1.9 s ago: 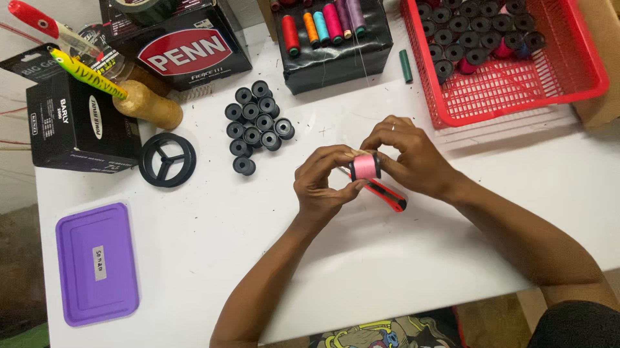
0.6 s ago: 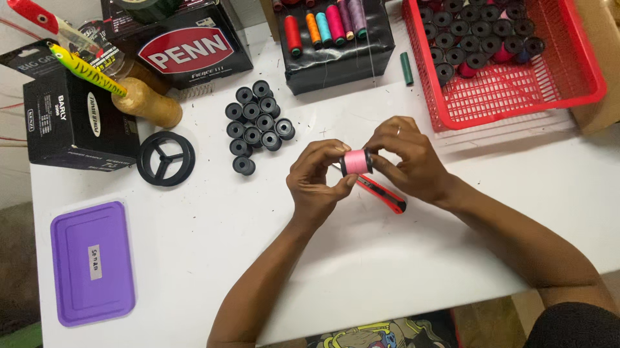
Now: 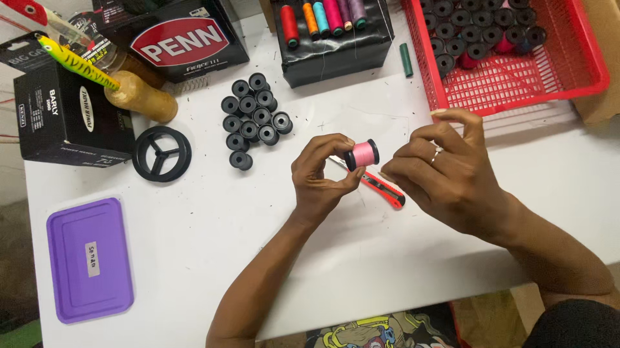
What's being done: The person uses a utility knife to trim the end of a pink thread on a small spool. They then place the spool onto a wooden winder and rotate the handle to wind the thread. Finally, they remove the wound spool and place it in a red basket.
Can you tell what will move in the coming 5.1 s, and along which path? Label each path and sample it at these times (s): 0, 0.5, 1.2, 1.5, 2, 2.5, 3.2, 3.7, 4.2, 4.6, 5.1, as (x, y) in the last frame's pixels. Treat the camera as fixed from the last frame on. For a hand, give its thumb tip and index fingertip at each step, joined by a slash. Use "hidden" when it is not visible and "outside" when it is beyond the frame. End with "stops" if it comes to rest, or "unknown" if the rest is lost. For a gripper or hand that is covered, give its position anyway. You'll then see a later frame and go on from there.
small black spool of pink thread: (362, 155) (376, 173) (345, 141) (365, 156) (370, 166) (343, 138) (367, 166) (338, 136) (380, 171) (345, 136) (343, 137)
left hand: (363, 164)/(351, 147) (376, 181)/(366, 162) (348, 151)/(330, 135) (366, 165)/(354, 148) (372, 179)/(359, 156) (346, 147)/(327, 132) (371, 179)/(356, 155) (342, 146)/(325, 130) (379, 183)/(370, 162) (348, 145)/(334, 129) (345, 146)/(331, 129)
right hand: (385, 164)/(389, 170) (377, 135)/(386, 136) (371, 178)/(375, 179) (389, 166)/(399, 166) (374, 134)/(377, 133) (362, 171)/(365, 168) (374, 136)/(376, 137) (367, 173)/(367, 170) (392, 133)/(400, 136) (361, 148)/(358, 146) (369, 154)/(371, 154)

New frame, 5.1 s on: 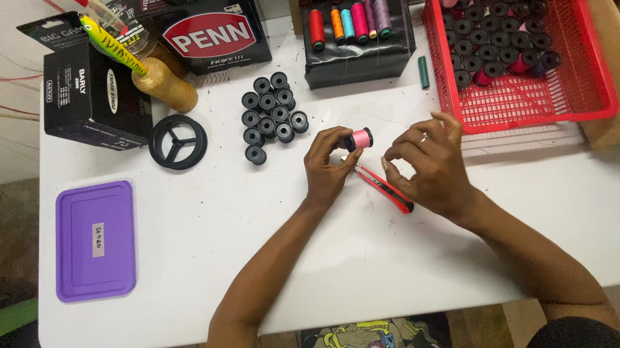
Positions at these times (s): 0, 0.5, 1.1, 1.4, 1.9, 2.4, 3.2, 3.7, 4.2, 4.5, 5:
small black spool of pink thread: (359, 139) (379, 157) (355, 120) (369, 131) (378, 147) (372, 137) (380, 149) (386, 153) (386, 154) (375, 141) (377, 145)
left hand: (361, 148)/(349, 131) (375, 166)/(373, 146) (352, 131)/(341, 113) (369, 141)/(354, 121) (377, 159)/(367, 132) (372, 150)/(359, 126) (377, 159)/(370, 135) (381, 164)/(375, 140) (383, 166)/(376, 142) (372, 153)/(362, 130) (376, 156)/(366, 133)
right hand: (385, 157)/(387, 157) (390, 86)/(398, 89) (372, 158)/(372, 158) (385, 161)/(387, 161) (377, 124)/(373, 126) (378, 164)/(381, 164) (387, 131)/(389, 134) (386, 131)/(389, 133) (383, 128)/(382, 129) (371, 153)/(368, 151) (387, 164)/(392, 164)

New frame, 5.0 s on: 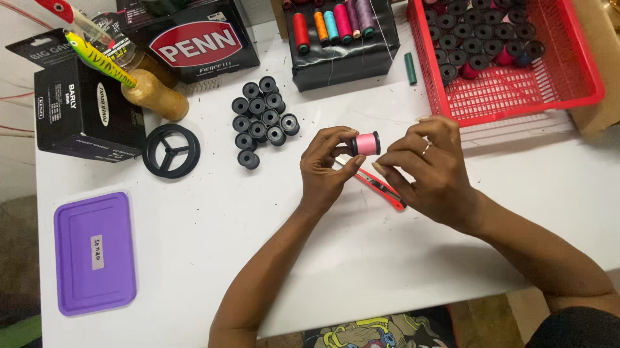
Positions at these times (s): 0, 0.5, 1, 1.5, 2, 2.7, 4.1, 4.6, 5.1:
small black spool of pink thread: (365, 144) (367, 151) (371, 151) (361, 139) (372, 152) (363, 145) (376, 158) (374, 162) (375, 173)
left hand: (365, 155)/(353, 132) (368, 160)/(358, 138) (371, 163)/(360, 140) (362, 152)/(348, 131) (373, 166)/(363, 141) (359, 155)/(350, 134) (375, 168)/(370, 148) (370, 173)/(370, 155) (377, 182)/(357, 146)
right hand: (375, 162)/(380, 161) (366, 129)/(371, 131) (364, 126)/(365, 129) (369, 168)/(368, 165) (376, 139)/(382, 140) (364, 159)/(366, 157) (374, 135)/(369, 135) (389, 143)/(385, 117) (375, 187)/(388, 151)

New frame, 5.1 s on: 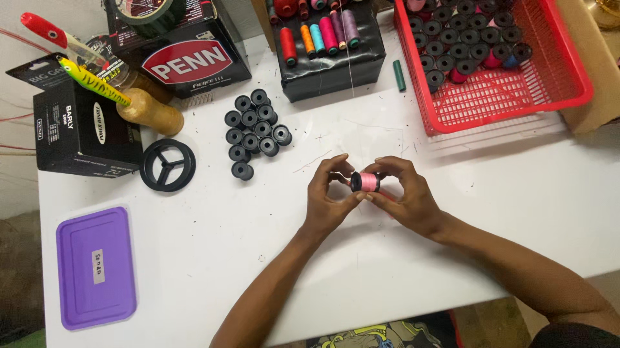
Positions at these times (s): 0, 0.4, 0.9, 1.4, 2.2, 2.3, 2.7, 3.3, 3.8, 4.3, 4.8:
small black spool of pink thread: (365, 182) (342, 180) (325, 180) (326, 181) (324, 179) (324, 180) (323, 178) (330, 184) (334, 191) (339, 192) (335, 187)
red utility knife: (348, 181) (348, 181) (372, 170) (349, 178) (360, 187) (364, 189) (367, 184) (369, 185) (366, 179) stops
left hand: (367, 192)/(347, 155) (346, 185)/(338, 169) (330, 186)/(320, 165) (334, 187)/(321, 170) (332, 184)/(320, 168) (331, 185)/(321, 168) (330, 184)/(310, 162) (331, 192)/(321, 171) (329, 198)/(324, 168) (321, 196)/(331, 158) (325, 188)/(333, 162)
right hand: (366, 196)/(377, 160) (368, 190)/(363, 157) (384, 181)/(369, 161) (336, 164)/(345, 171) (340, 176)/(356, 179) (343, 174)/(356, 178) (336, 164)/(348, 165) (332, 166)/(350, 157) (334, 193)/(322, 166) (340, 196)/(328, 182) (355, 183)/(329, 166)

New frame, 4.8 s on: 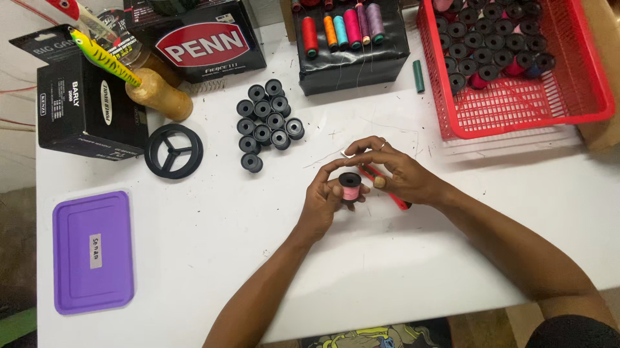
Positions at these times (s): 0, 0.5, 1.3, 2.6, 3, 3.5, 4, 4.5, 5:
small black spool of pink thread: (350, 187) (356, 188) outside outside stops
left hand: (340, 187)/(348, 160) (350, 196)/(349, 158) (356, 193)/(366, 174) (346, 184)/(350, 185) (342, 177)/(348, 182) (341, 178)/(344, 178) (330, 126)/(337, 124) outside outside
right hand: (374, 184)/(346, 164) (358, 213)/(345, 178) outside (484, 32)/(483, 29) (395, 159)/(393, 155) (399, 153)/(392, 145) (398, 169)/(390, 162) (496, 58)/(498, 35) outside

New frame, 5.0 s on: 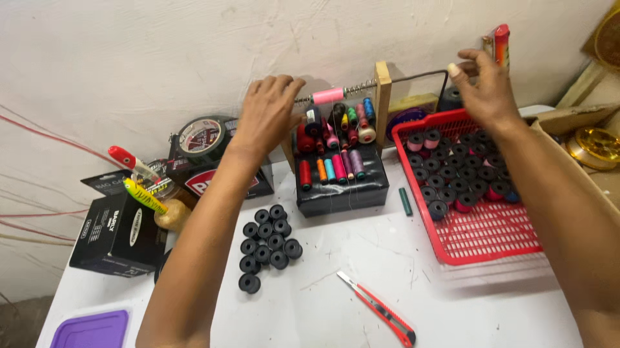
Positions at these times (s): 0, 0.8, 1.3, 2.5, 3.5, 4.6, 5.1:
metal winder rod with crank handle: (397, 80) (402, 79) (407, 80) (402, 81) (405, 78) (437, 74) (448, 71)
left hand: (304, 118)/(302, 80) (324, 108)/(307, 96) stops
right hand: (451, 69)/(459, 55) (452, 63)/(448, 78) (452, 66)/(452, 77) (452, 67)/(447, 85) (482, 64)/(459, 62) (498, 5)/(493, 47) (529, 25)/(515, 51)

